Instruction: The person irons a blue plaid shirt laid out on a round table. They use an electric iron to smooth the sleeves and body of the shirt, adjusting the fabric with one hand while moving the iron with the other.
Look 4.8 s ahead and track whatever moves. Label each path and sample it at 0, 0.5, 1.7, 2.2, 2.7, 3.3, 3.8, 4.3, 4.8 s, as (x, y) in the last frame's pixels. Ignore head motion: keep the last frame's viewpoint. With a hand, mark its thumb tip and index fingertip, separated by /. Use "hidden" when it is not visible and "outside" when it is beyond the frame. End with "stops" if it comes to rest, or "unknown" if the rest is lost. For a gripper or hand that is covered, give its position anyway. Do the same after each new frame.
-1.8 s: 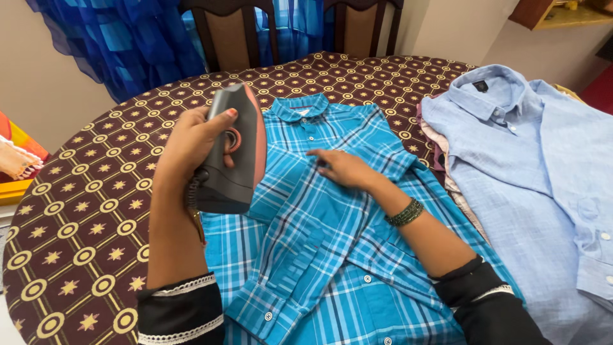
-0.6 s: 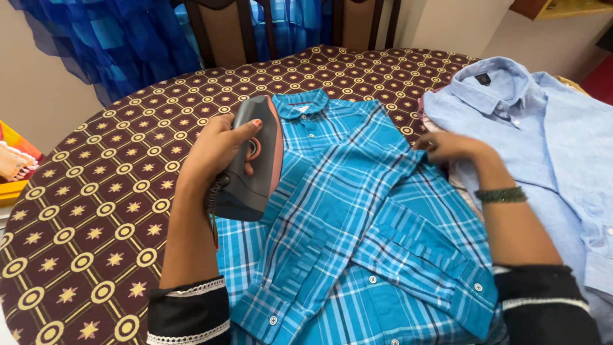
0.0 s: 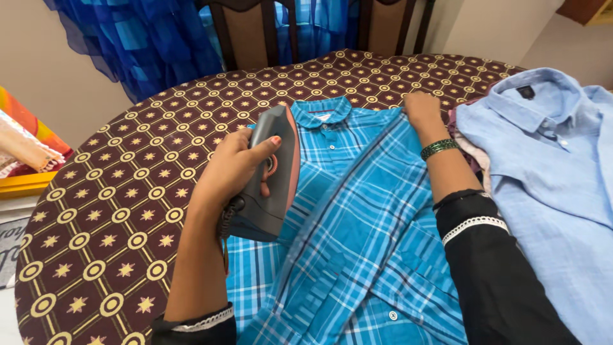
gray and pink electric iron: (270, 172) (316, 182) (392, 227) (436, 224) (449, 204) (411, 145) (427, 175) (426, 188) (392, 172)
left hand: (278, 140)/(272, 151) (324, 150)/(319, 160) (395, 216)/(389, 198) outside/(302, 334) outside outside outside outside outside/(265, 338)
right hand: (405, 111)/(409, 109) (371, 140)/(372, 122) (411, 217)/(401, 163) (439, 201)/(422, 166) (443, 178)/(428, 151) (408, 127)/(403, 115) (424, 160)/(410, 140) (419, 176)/(405, 149) (384, 159)/(372, 136)

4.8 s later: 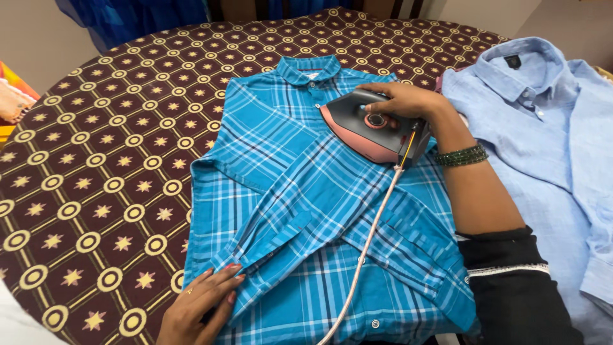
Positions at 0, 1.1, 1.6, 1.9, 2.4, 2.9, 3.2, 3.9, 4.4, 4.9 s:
gray and pink electric iron: (375, 127) (402, 153) (380, 142) (386, 149) (394, 166) (361, 162) (354, 165) (368, 185) (332, 186) (324, 193)
left hand: (233, 296)/(241, 279) (233, 300)/(238, 275) (233, 299)/(238, 282) (234, 300)/(237, 282) (233, 301)/(238, 284) (233, 302)/(238, 285) (230, 302)/(235, 285) (230, 304)/(234, 287) (227, 302)/(233, 287) (225, 302)/(228, 290)
right hand: (368, 112)/(358, 89) (395, 145)/(382, 115) (377, 129)/(363, 102) (380, 138)/(365, 110) (397, 161)/(370, 132) (355, 152)/(338, 122) (344, 153)/(335, 121) (376, 183)/(338, 150) (334, 186)/(299, 156) (327, 194)/(289, 165)

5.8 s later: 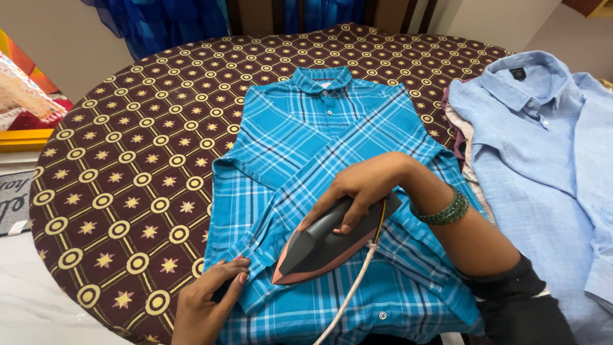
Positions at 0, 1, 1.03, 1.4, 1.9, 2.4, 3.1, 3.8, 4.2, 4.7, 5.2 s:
gray and pink electric iron: (332, 238) (342, 194) (341, 192) (325, 184) (369, 193) (381, 170) (399, 161) (399, 136) (400, 130) (426, 146) (412, 127)
left hand: (243, 277)/(247, 269) (252, 275)/(253, 263) (255, 274)/(256, 261) (282, 255)/(263, 223) (279, 255)/(260, 224) (335, 172)/(323, 147) (334, 166)/(325, 144) stops
right hand: (349, 235)/(304, 227) (335, 183)/(319, 154) (333, 181)/(317, 152) (316, 167)/(306, 143) (356, 175)/(353, 154) (370, 150)/(371, 137) (392, 138)/(394, 128) (392, 115)/(395, 109) (392, 109)/(397, 103) (419, 123)/(424, 111) (407, 106)/(411, 100)

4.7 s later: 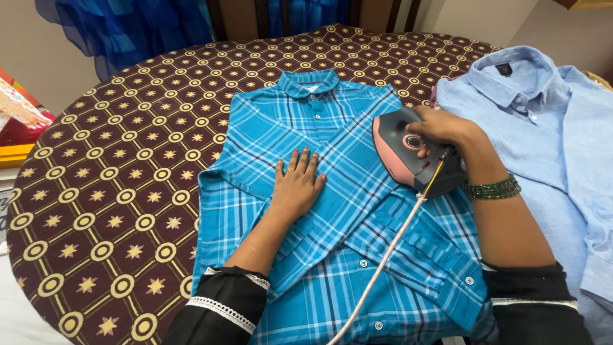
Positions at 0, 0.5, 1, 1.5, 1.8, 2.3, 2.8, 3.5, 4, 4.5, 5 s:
gray and pink electric iron: (416, 150) (401, 132) (390, 116) (399, 127) (414, 147) (416, 166) (385, 138) (384, 124) (390, 141) (375, 126) (370, 112)
right hand: (408, 128)/(411, 116) (394, 110)/(399, 104) (383, 95)/(388, 91) (393, 106)/(396, 96) (408, 128)/(408, 116) (406, 153)/(401, 128) (378, 125)/(371, 107) (387, 113)/(380, 93) (386, 135)/(376, 112) (368, 114)/(378, 104) (364, 94)/(380, 94)

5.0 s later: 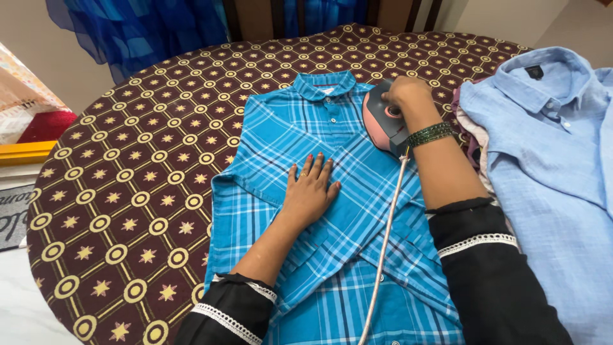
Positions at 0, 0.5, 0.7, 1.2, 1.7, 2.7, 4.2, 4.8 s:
gray and pink electric iron: (390, 117) (399, 137) (408, 153) (416, 169) (386, 158) (324, 152) (304, 126) (347, 160)
left hand: (338, 183)/(328, 158) (339, 183)/(330, 159) (339, 184)/(326, 158) (338, 186)/(321, 158) (306, 178)/(276, 147) (275, 160)/(244, 142) (290, 163)/(270, 146) (296, 195)/(271, 149)
right hand: (383, 98)/(401, 97) (394, 131)/(394, 122) (408, 146)/(402, 137) (424, 165)/(412, 157) (385, 152)/(383, 136) (309, 134)/(323, 113) (290, 107)/(308, 111) (333, 141)/(345, 132)

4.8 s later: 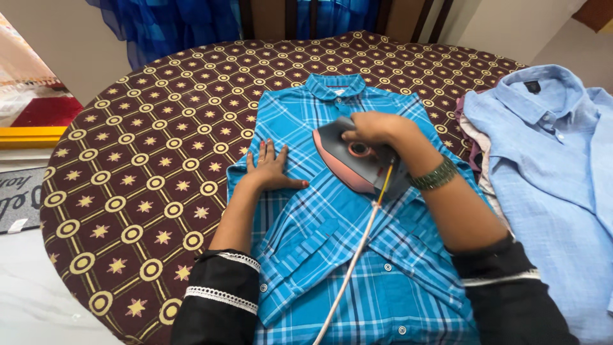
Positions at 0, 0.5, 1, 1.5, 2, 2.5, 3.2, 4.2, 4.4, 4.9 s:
gray and pink electric iron: (357, 157) (386, 191) (365, 234) (352, 248) (396, 205) (376, 185) (423, 185) (430, 144) (421, 132) (415, 126)
left hand: (307, 189)/(283, 145) (306, 189)/(283, 147) (306, 189)/(283, 148) (307, 188)/(284, 147) (307, 188)/(285, 147) (313, 162)/(305, 136) (335, 181)/(321, 155) (363, 198)/(354, 169) stops
right hand: (345, 139)/(356, 131) (385, 189)/(375, 175) (384, 229)/(358, 220) (375, 244)/(346, 234) (383, 193)/(397, 184) (361, 168)/(376, 156) (410, 166)/(425, 163) (422, 129)/(438, 137) (415, 119)/(430, 126) (409, 111)/(424, 118)

